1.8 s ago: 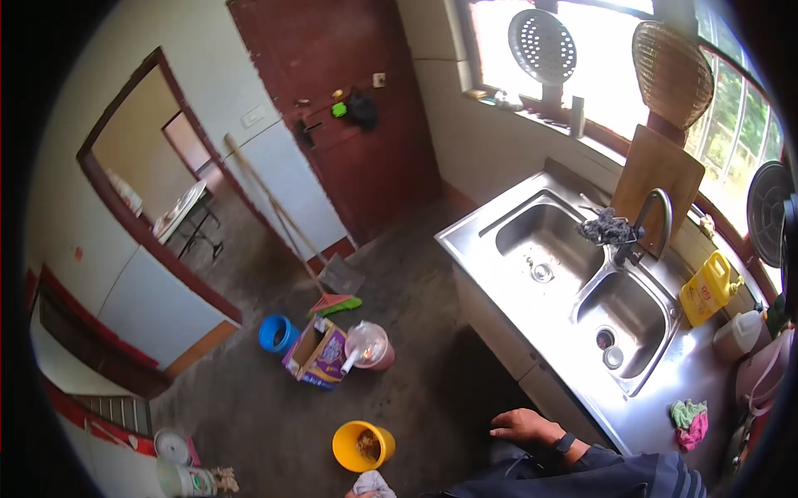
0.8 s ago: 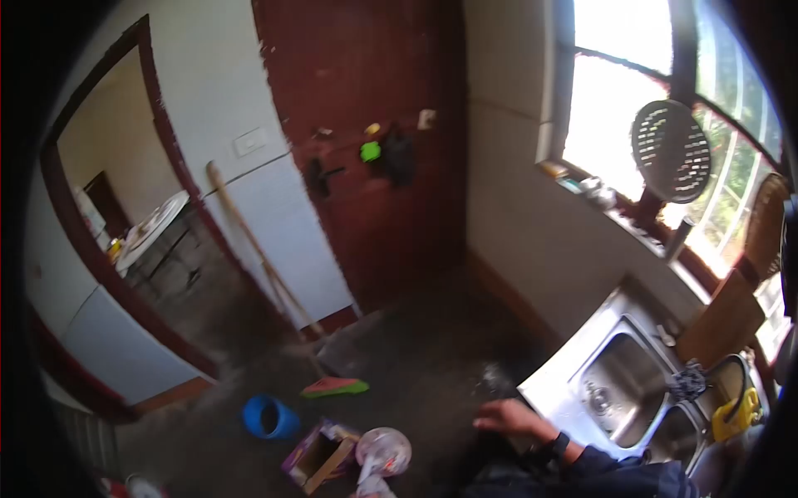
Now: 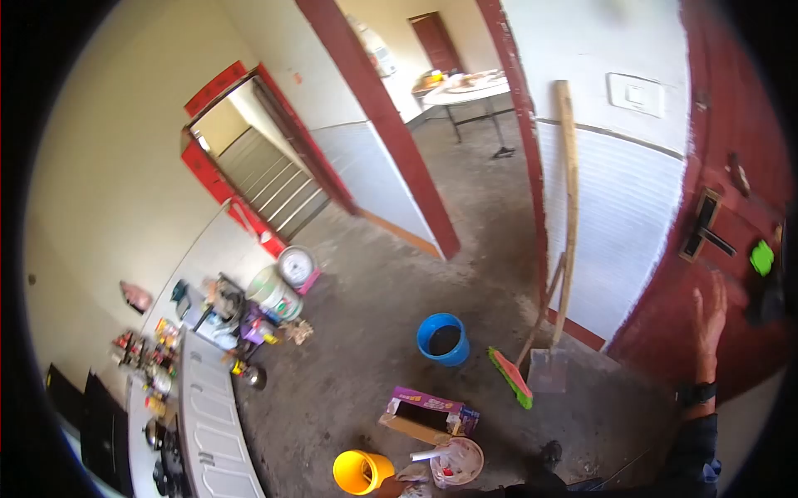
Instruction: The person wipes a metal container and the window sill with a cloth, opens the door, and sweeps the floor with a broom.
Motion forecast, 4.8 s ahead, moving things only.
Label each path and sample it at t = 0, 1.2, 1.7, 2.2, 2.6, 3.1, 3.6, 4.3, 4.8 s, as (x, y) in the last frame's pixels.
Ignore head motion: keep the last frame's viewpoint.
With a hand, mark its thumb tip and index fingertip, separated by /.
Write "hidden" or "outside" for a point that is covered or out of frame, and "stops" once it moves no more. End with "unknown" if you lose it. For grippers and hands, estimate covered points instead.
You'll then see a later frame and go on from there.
white cloth: (415, 479) (446, 480) (493, 399) (501, 381) (506, 366) (508, 379) (522, 371) (557, 390) (552, 396)
dark red door: (736, 249) (736, 249) (759, 233) (754, 233) (750, 234) (754, 277) hidden hidden hidden
left hand: (415, 478)/(414, 473) (445, 471)/(444, 467) (478, 408)/(482, 404) unknown
right hand: (700, 293)/(712, 274) (697, 235)/(708, 226) (695, 233)/(709, 229) unknown

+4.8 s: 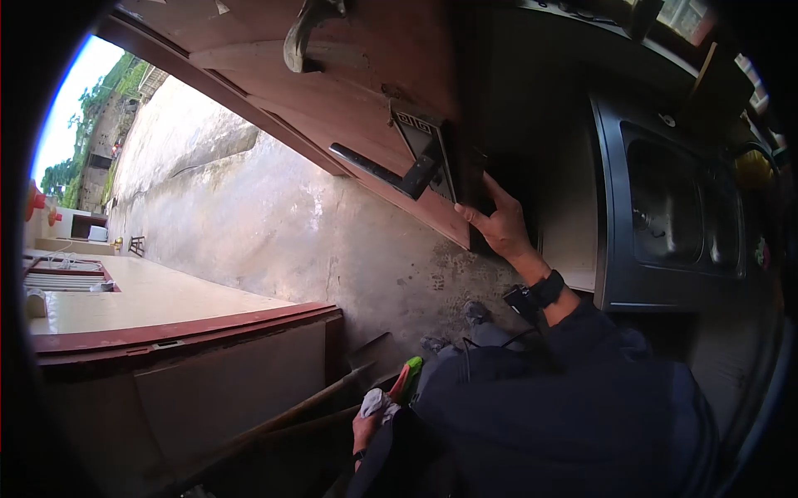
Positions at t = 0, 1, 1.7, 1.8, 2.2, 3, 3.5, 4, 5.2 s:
white cloth: (374, 403) (388, 390) (622, 267) (625, 267) (634, 266) stops
dark red door: (337, 93) (218, 226) stops
broom with orange head and green bristles: (399, 383) (399, 383) (399, 383) (399, 383) (399, 383) (332, 412) (351, 384) (410, 221) (402, 129)
left hand: (382, 408)/(373, 404) (390, 399)/(385, 385) (398, 338)/(394, 323) (380, 347)/(377, 338) (379, 405)/(376, 402) (284, 420)/(281, 420) (350, 385)/(349, 390) (395, 235)/(391, 242) (430, 155)/(423, 156)
right hand: (458, 207)/(472, 169) (418, 348)/(426, 316) (632, 283)/(633, 262) (636, 288)/(643, 269) (640, 236)/(652, 208) (419, 347)/(421, 320) (349, 417)/(336, 388) (364, 250)/(374, 223) (403, 126)/(415, 127)

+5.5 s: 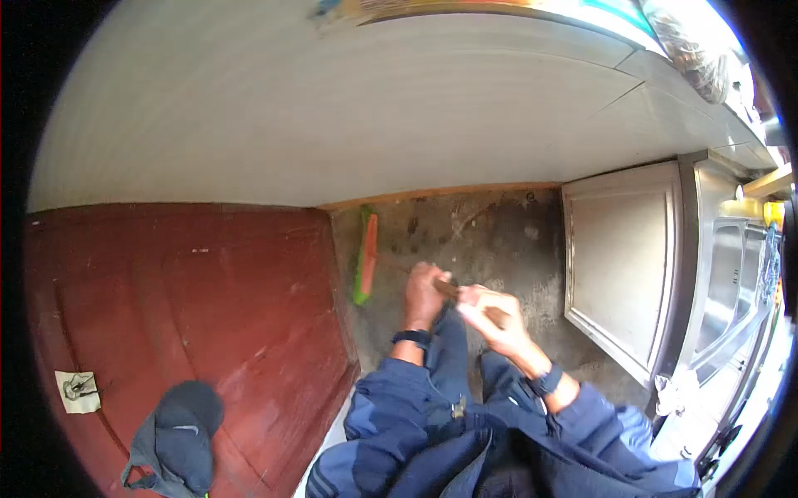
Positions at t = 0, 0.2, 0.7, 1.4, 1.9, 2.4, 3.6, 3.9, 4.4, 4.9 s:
broom with orange head and green bristles: (399, 268) (498, 282) (676, 324) (708, 355) (705, 391) (666, 410) outside outside (603, 493) (586, 464)
left hand: (451, 278)/(443, 283) (510, 303)/(502, 305) (538, 342)/(532, 337) (582, 342)/(587, 336) (582, 367)/(590, 362) (558, 382)/(566, 380) (539, 447)/(547, 445) (485, 426)/(491, 423) (526, 438)/(534, 436) (562, 443)/(564, 440)
right hand: (459, 321)/(475, 328) (523, 359)/(535, 363) (555, 399)/(569, 403) (602, 408)/(612, 411) (611, 426)/(618, 431) (580, 434)/(580, 445) outside (493, 492)/(505, 491) outside (573, 489)/(574, 495)

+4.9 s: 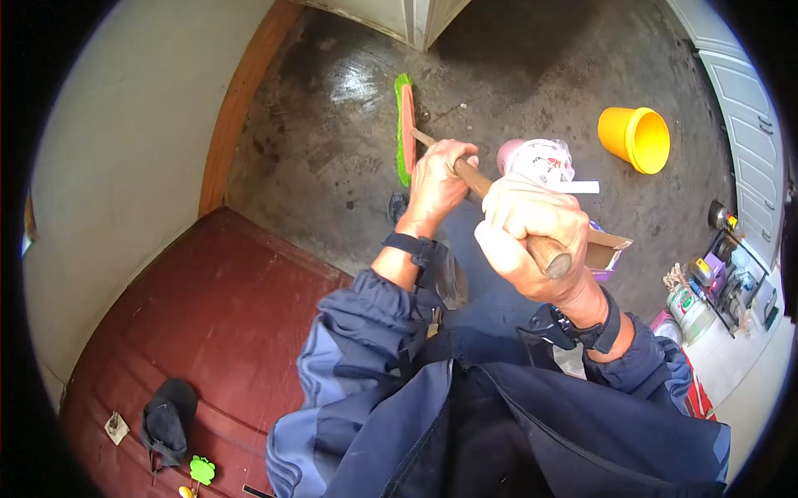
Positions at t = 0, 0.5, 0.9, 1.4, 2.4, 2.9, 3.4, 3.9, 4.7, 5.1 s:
dark red door: (199, 373) (199, 373) (199, 373) (199, 373) (199, 373) (199, 373) (199, 373) (199, 373) (200, 428) (194, 439)
broom with orange head and green bristles: (426, 141) (419, 155) (425, 169) (448, 172) (451, 190) (424, 189) (397, 204) (337, 260) (388, 267) (405, 268)
left hand: (475, 159)/(472, 152) (461, 171)/(460, 164) (429, 170)/(435, 166) (413, 166)/(421, 161) (423, 185)/(427, 181) (397, 193)/(403, 186) (411, 226)/(416, 218) (331, 325)/(327, 312) (251, 486)/(241, 483) (267, 479)/(264, 476)
right hand: (479, 230)/(518, 244) (455, 246)/(483, 245) (522, 343)/(528, 334) (451, 387)/(453, 389) (467, 382)/(467, 380) (511, 366)/(517, 349) (376, 396)/(398, 350) (407, 285)/(407, 274) (450, 254)/(457, 262) (457, 272)/(464, 271)

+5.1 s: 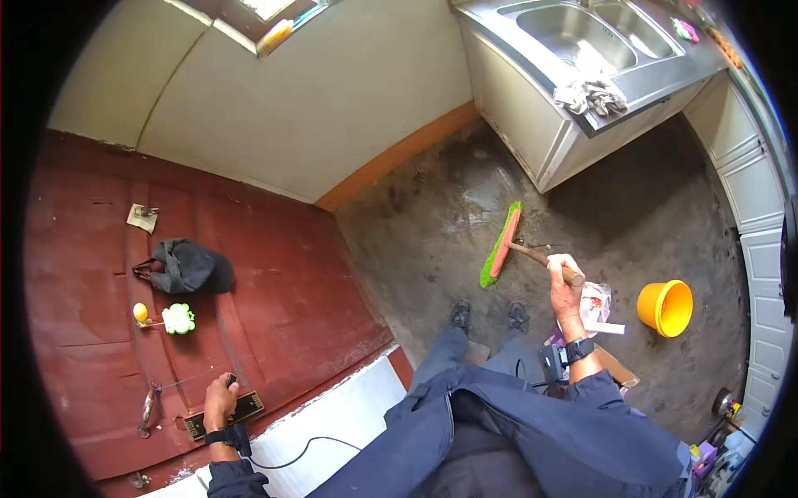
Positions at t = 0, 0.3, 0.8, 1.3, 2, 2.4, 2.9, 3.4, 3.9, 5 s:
dark red door: (193, 305) (178, 314) (181, 317) (191, 314) (168, 287) (144, 283) (153, 203) (116, 281) (168, 266) (257, 84)
broom with orange head and green bristles: (526, 251) (521, 259) (514, 263) (499, 256) (538, 251) (554, 265) (544, 262) (525, 266) (533, 272) (522, 272)
left hand: (235, 386)/(232, 383) (238, 389)/(237, 391) (239, 387)/(233, 385) (237, 384)/(232, 382) (251, 341)/(229, 338) (292, 303)/(263, 296) (348, 250)/(327, 247) (340, 355)/(343, 338) (350, 345)/(351, 338) (411, 39)/(409, 34)
right hand: (552, 260)/(553, 266) (545, 258)/(547, 266) (543, 260)/(546, 269) (531, 254)/(535, 264) (542, 265)/(547, 274) (557, 275)/(562, 284) (555, 274)/(556, 285) (531, 266)/(533, 277) (543, 280)/(544, 289) (522, 298)/(526, 296)

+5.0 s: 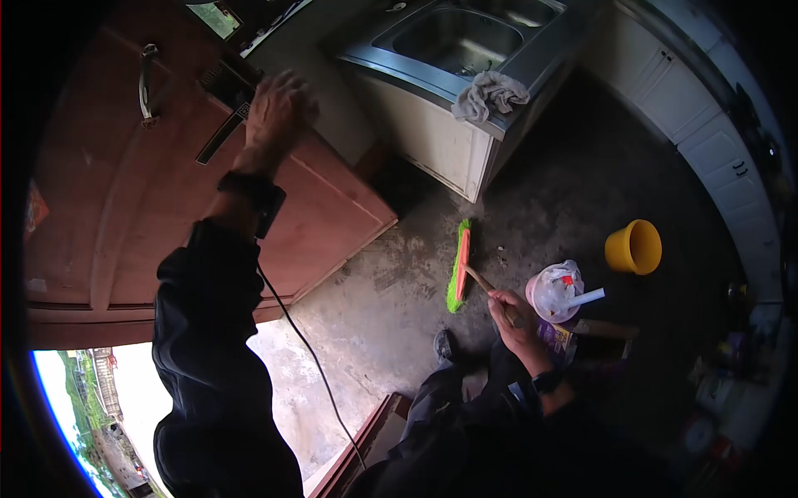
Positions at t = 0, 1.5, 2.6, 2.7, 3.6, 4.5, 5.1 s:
dark red door: (187, 187) (254, 206) stops
broom with orange head and green bristles: (480, 281) (410, 183) (477, 206) (484, 213) (491, 241) (507, 277) (477, 279)
left hand: (315, 110)/(312, 106) (417, 205)/(411, 204) (494, 248)/(493, 243) (502, 259)/(501, 256) (506, 270)/(501, 269) (478, 299)/(475, 300) (458, 290)/(457, 293)
right hand: (490, 303)/(493, 301) (413, 214)/(424, 209) (501, 258)/(512, 260) (508, 266)/(517, 266) (492, 279)/(507, 282) (478, 333)/(483, 336) (535, 477)/(537, 480)

